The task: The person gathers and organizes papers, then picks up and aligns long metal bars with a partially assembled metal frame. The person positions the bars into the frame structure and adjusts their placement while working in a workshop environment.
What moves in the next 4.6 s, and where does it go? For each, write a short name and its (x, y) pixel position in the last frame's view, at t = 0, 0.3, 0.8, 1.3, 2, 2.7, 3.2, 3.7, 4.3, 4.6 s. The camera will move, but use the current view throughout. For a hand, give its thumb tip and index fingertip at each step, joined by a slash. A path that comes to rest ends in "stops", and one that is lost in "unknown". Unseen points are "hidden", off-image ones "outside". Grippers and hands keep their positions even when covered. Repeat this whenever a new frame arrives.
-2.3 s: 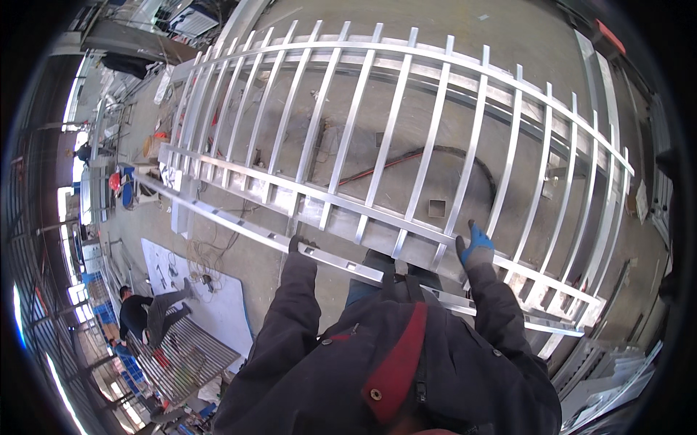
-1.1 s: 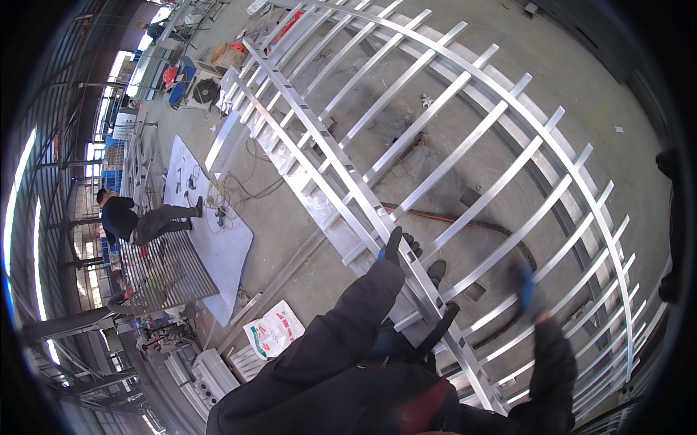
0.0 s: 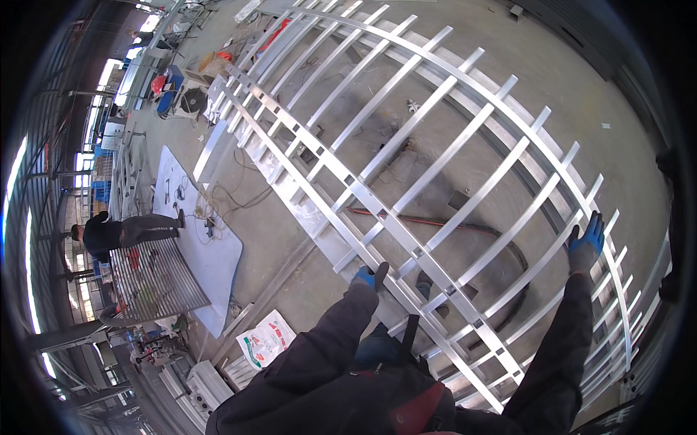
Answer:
metal picket fence frame: (438, 166) (436, 171) (436, 172) (443, 167) (444, 162) (474, 196) (468, 201) (472, 210) (438, 167) (439, 164)
left hand: (386, 266)/(377, 271) (384, 257)/(376, 261) (382, 257)/(374, 264) (377, 258)/(375, 271) (378, 263)/(366, 263) (369, 259)/(360, 261) (366, 257)/(360, 261) (359, 258)/(354, 261) (374, 261)/(363, 263) (376, 260)/(367, 264)
right hand: (578, 228)/(593, 214) (586, 222)/(594, 201) (589, 216)/(594, 206) (586, 221)/(592, 211) (584, 220)/(590, 211) (600, 203)/(602, 194) (593, 197)/(594, 195) (589, 210)/(589, 210) (560, 179)/(570, 165) (567, 182)/(576, 172)

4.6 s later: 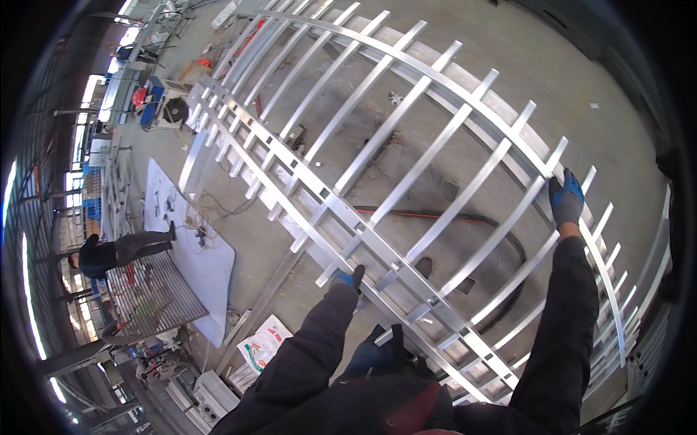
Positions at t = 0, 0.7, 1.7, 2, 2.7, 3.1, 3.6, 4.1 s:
metal picket fence frame: (419, 165) (395, 151) (408, 184) (443, 201) (444, 181) (443, 183) (442, 186) (441, 189)
right hand: (556, 176)/(565, 164) (507, 104)/(503, 92) (551, 177)/(562, 163) (558, 230)/(573, 213) (571, 221)/(576, 215) (568, 225)/(573, 215) (565, 230)/(572, 219) (566, 236)/(572, 226)

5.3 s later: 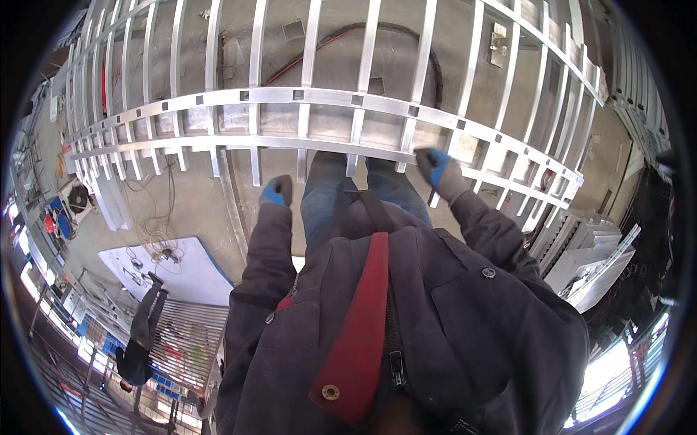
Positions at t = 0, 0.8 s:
left hand: (287, 178)/(283, 176) (291, 212)/(290, 200)
right hand: (420, 156)/(420, 151) (437, 151)/(451, 138)

